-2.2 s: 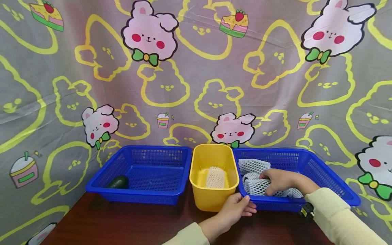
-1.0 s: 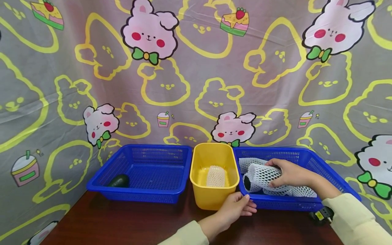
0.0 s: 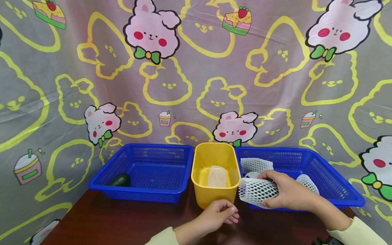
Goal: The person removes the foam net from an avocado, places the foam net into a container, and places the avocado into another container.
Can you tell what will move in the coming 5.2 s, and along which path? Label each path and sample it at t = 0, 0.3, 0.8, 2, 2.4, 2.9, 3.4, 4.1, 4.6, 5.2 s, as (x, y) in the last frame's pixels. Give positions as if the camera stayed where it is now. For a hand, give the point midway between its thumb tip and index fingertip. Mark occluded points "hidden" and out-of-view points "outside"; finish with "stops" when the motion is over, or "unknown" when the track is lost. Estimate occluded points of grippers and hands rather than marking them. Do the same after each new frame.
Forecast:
dark green avocado: (263, 193) (258, 197) (240, 214) (218, 223) stops
white foam net: (258, 192) (252, 197) (234, 213) (213, 223) (213, 223) (213, 222) (216, 222) stops
left hand: (237, 212) (226, 213) (211, 215) (197, 221) (198, 223) (201, 223) (200, 224) (204, 223) (210, 223) (205, 225)
right hand: (259, 193) (252, 198) (235, 213) (214, 225) (213, 224) (213, 223) (220, 222) (225, 227) stops

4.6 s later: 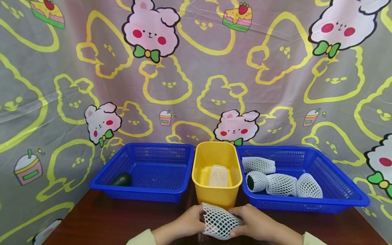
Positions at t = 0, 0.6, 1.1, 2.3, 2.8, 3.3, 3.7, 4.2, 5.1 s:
dark green avocado: (218, 223) (216, 223) (211, 221) (203, 221) (200, 221) (200, 220) (197, 219) (191, 214) (184, 213)
white foam net: (220, 222) (219, 222) (218, 222) (219, 223) (217, 223) (219, 222) (224, 221) (231, 215) (217, 160)
left hand: (211, 223) (206, 225) (206, 225) (200, 222) (201, 222) (200, 223) (196, 221) (189, 215) (182, 214)
right hand: (226, 229) (227, 228) (229, 225) (229, 225) (224, 221) (228, 223) (232, 222) (237, 216) (224, 163)

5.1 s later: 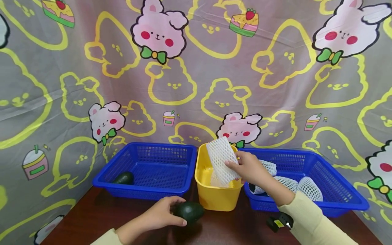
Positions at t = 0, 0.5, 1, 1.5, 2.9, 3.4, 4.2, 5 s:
dark green avocado: (187, 212) (187, 212) (186, 211) (186, 210) (178, 200) (165, 180) (146, 168) (138, 172)
white foam net: (222, 161) (215, 158) (211, 165) (209, 169) stops
left hand: (186, 213) (185, 213) (184, 212) (183, 212) (175, 201) (161, 182) (143, 170) (135, 174)
right hand: (228, 164) (216, 163) (212, 170) (211, 174) (212, 165) (202, 173) (183, 201) (181, 193)

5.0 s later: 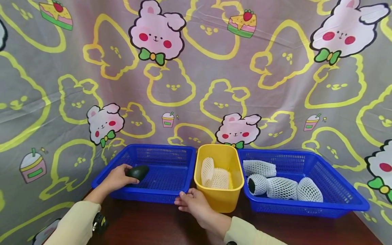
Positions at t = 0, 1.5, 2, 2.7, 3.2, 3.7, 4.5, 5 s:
dark green avocado: (137, 174) hidden hidden (142, 183) stops
right hand: (180, 195) (181, 193) (181, 193) (181, 193) (181, 195) (182, 201) (202, 198) (221, 188)

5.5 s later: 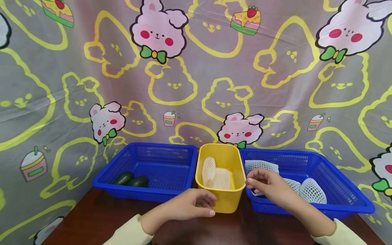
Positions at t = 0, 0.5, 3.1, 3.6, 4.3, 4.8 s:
avocado in white foam net: (312, 192) (312, 192) hidden hidden (299, 167) (281, 163)
left hand: (215, 208) (243, 218) (256, 204) (256, 204) (256, 206) (247, 205)
right hand: (247, 180) (274, 172) unknown

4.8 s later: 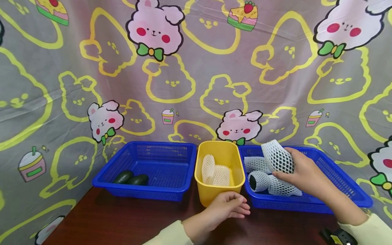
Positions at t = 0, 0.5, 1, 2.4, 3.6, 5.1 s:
avocado in white foam net: (279, 160) (262, 173) (246, 189) (217, 219) (220, 222) (222, 223)
left hand: (246, 201) (233, 208) (213, 197) (199, 213) (203, 220) (211, 222)
right hand: (277, 163) (259, 175) (245, 191) (218, 221) (225, 223) (227, 229)

